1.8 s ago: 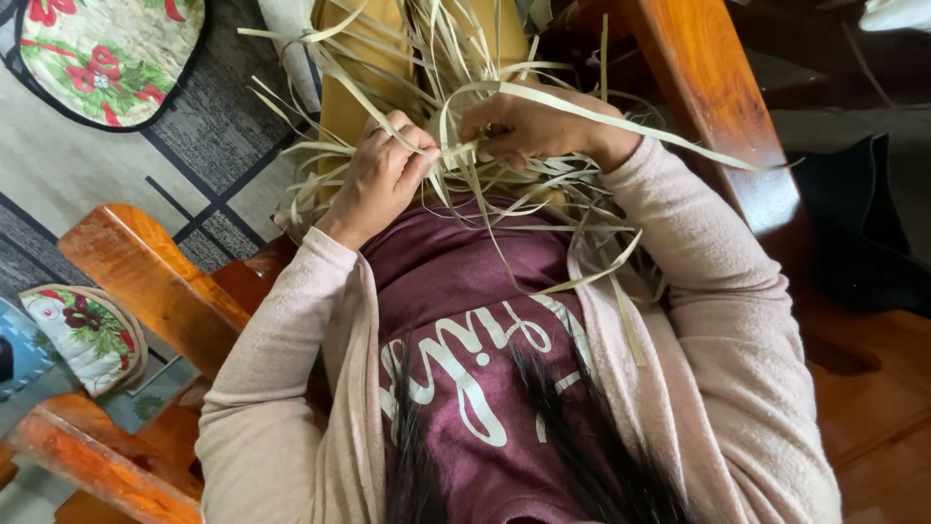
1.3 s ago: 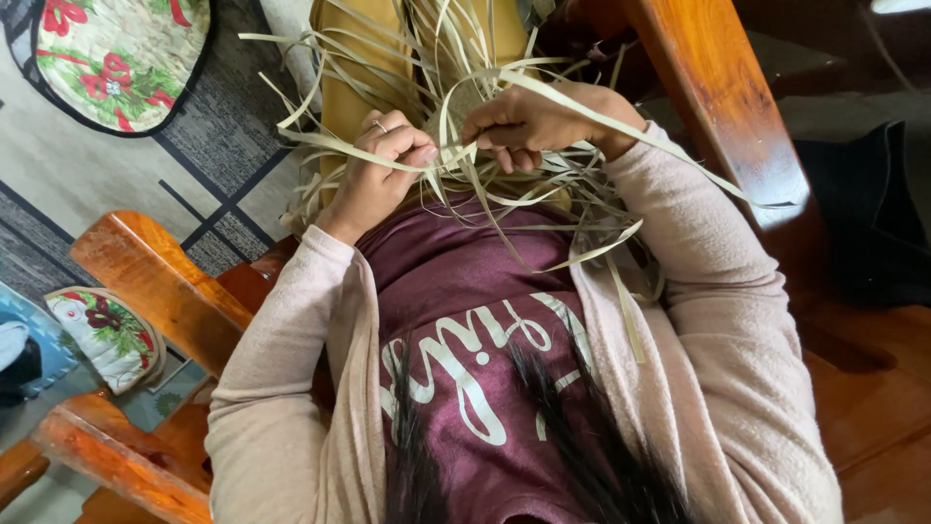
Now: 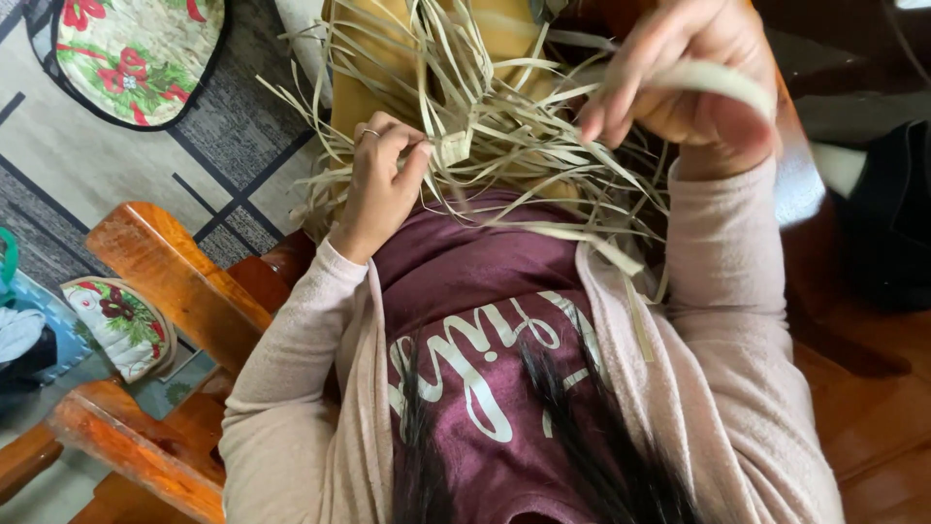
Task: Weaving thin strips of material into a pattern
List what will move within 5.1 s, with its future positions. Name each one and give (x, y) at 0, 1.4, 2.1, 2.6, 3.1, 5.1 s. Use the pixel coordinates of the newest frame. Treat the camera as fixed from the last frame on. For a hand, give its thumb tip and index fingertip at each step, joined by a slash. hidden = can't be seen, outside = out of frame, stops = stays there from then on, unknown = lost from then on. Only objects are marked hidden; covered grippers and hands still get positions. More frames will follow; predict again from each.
left hand: (428, 143)/(430, 151) (455, 155)/(446, 164) (464, 151)/(460, 160) (464, 151)/(472, 155) (474, 162)/(463, 174) (480, 151)/(461, 159)
right hand: (758, 133)/(622, 92) (457, 119)/(457, 119) (457, 142)/(458, 128) (472, 158)/(486, 170) (444, 116)/(455, 112) outside/(621, 121)

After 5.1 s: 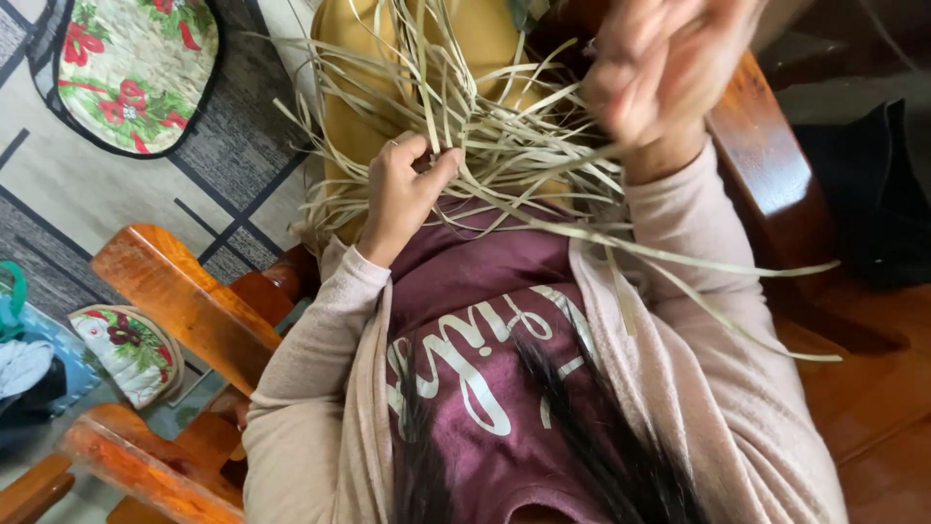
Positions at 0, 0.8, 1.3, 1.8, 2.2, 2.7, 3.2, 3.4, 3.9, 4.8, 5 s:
woven piece of pale palm strips: (454, 148) (442, 133) (438, 135) (440, 141) (431, 151) (426, 145) (416, 154) (426, 162) (420, 156) (436, 155) (437, 161)
left hand: (467, 156)/(449, 165) (465, 151)/(418, 135) (457, 122)/(413, 117) (422, 138)/(383, 147) (425, 163)/(422, 157) (400, 160)/(400, 156) (403, 167)/(401, 172) (411, 170)/(409, 184) (406, 167)/(414, 177) (425, 164)/(420, 175) (425, 161)/(422, 176)
right hand: outside/(595, 115) (476, 144)/(471, 145) (446, 148)/(448, 152) (448, 164)/(447, 117) (432, 178)/(428, 132) (456, 150)/(445, 132) (421, 183)/(416, 176) (407, 151)/(427, 144) (427, 191)/(422, 182) (429, 146)/(420, 121) (425, 152)/(423, 134)

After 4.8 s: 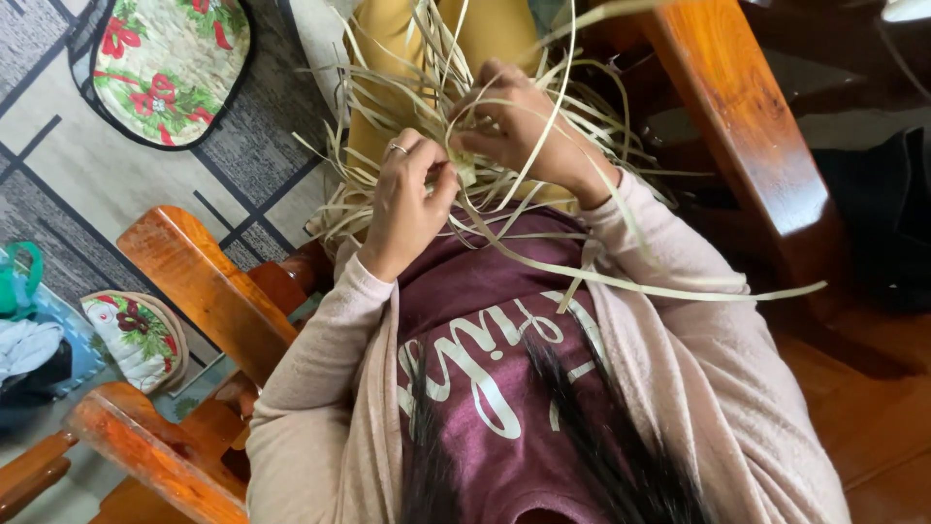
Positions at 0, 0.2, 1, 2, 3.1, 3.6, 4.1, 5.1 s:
left hand: (450, 165)/(443, 176) (450, 162)/(446, 177) (462, 167)/(447, 180) (441, 154)/(451, 179) (440, 203)/(455, 186) (441, 198)/(448, 143) (436, 205)/(437, 146) (450, 284)/(441, 280)
right hand: (455, 147)/(448, 123) (452, 152)/(451, 134) (452, 138)/(460, 128) (472, 152)/(451, 146) (496, 178)/(501, 195) (491, 184)/(490, 196) (496, 177)/(473, 194) (493, 133)/(466, 152)

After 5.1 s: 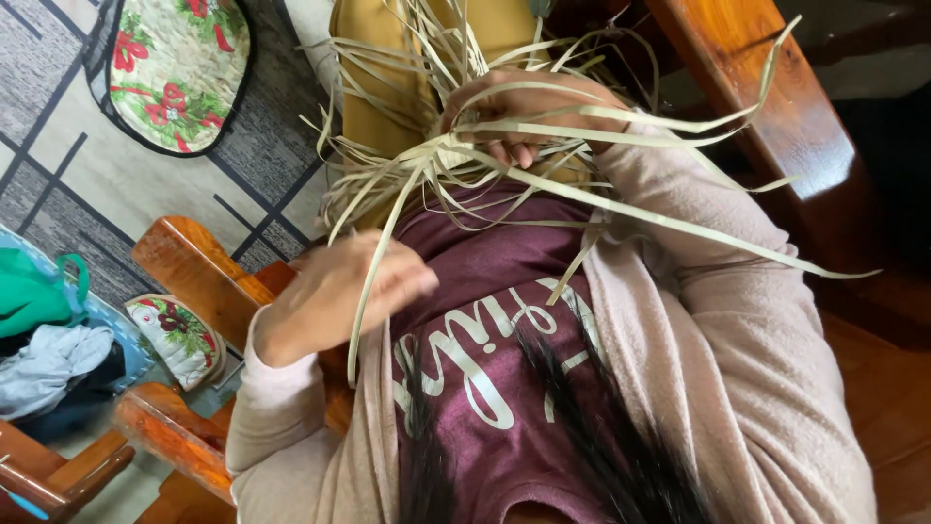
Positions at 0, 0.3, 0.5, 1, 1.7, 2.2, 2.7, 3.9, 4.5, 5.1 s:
left hand: (430, 281)/(424, 276) (427, 127)/(413, 85) (419, 130)/(420, 126) (442, 170)/(443, 172) (447, 168)/(449, 170) (466, 167)/(458, 169) (453, 151)/(452, 155) (454, 149)/(412, 144) (475, 170)/(460, 179) (436, 155)/(428, 158)
right hand: (470, 119)/(445, 141) (458, 155)/(436, 141) (463, 156)/(443, 94) (465, 176)/(461, 172) (466, 184)/(454, 185) (459, 119)/(456, 114) (432, 124)/(458, 122) (456, 28)/(452, 10) (448, 137)/(449, 131) (443, 148)/(445, 137)

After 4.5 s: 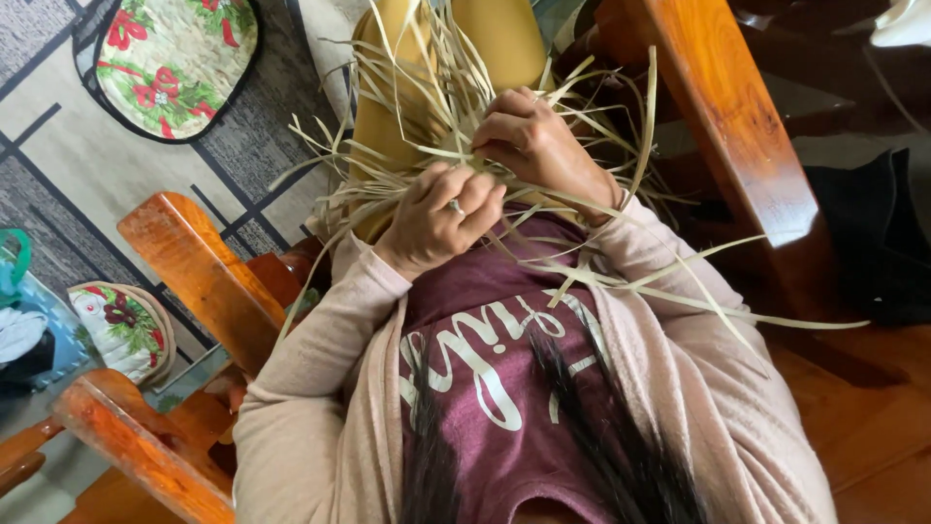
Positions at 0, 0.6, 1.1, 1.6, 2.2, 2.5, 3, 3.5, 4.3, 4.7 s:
woven piece of pale palm strips: (463, 154) (468, 165) (469, 164) (471, 167) (467, 174) (462, 175) (470, 170) (467, 161) (470, 163) (477, 170)
left hand: (498, 180)/(485, 186) (461, 163)/(452, 164) (461, 164)/(455, 171) (458, 166)/(455, 176) (454, 175)/(450, 188) (453, 177)/(454, 182) (459, 180)/(453, 186) (461, 166)/(452, 170) (453, 158)/(454, 175) (478, 169)/(461, 172)
right hand: (476, 146)/(479, 141) (471, 156)/(475, 146) (461, 146)/(464, 144) outside (463, 173)/(462, 148) (467, 193)/(467, 188) (458, 153)/(464, 132) (481, 159)/(497, 164) (517, 184)/(515, 197) (478, 173)/(496, 86)

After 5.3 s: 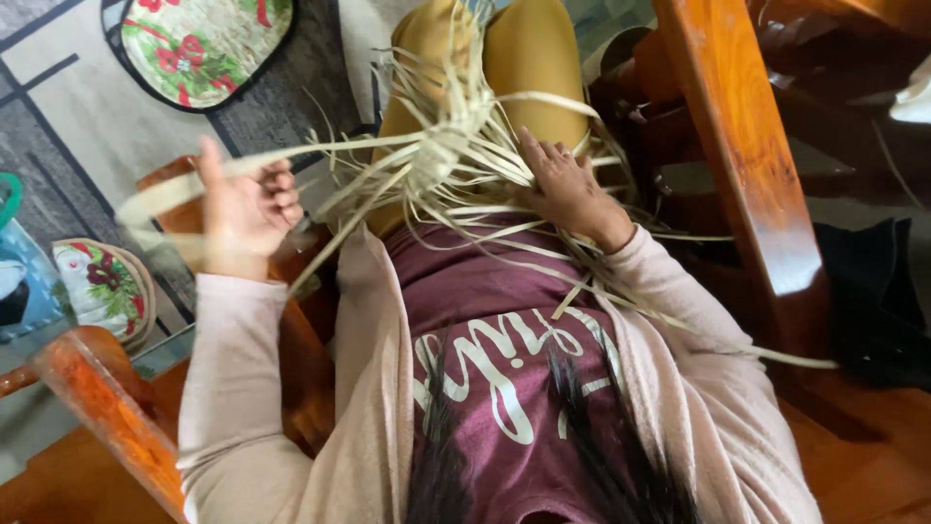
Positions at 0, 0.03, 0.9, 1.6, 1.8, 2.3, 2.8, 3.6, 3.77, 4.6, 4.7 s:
woven piece of pale palm strips: (442, 148) (442, 148) (485, 162) (507, 97) (531, 79) (499, 119) (499, 101) (488, 99) (490, 102) (500, 92) (502, 94)
left hand: (208, 136)/(286, 166) (190, 138)/(271, 160) (514, 209)/(517, 160) (437, 38)/(446, 49) outside (404, 41)/(398, 63) (478, 99)/(458, 106) (469, 135)/(473, 117) (477, 129)/(482, 130) (494, 139)/(497, 130) (495, 139)/(501, 127)
right hand: (506, 192)/(521, 131) (503, 191)/(519, 134) (538, 177)/(545, 90) (542, 195)/(552, 168) (618, 142)/(582, 87) (554, 190)/(552, 109) (521, 192)/(559, 79) (506, 142)/(506, 115) (503, 145)/(501, 126) (523, 120)/(521, 100) (520, 127)/(518, 109)

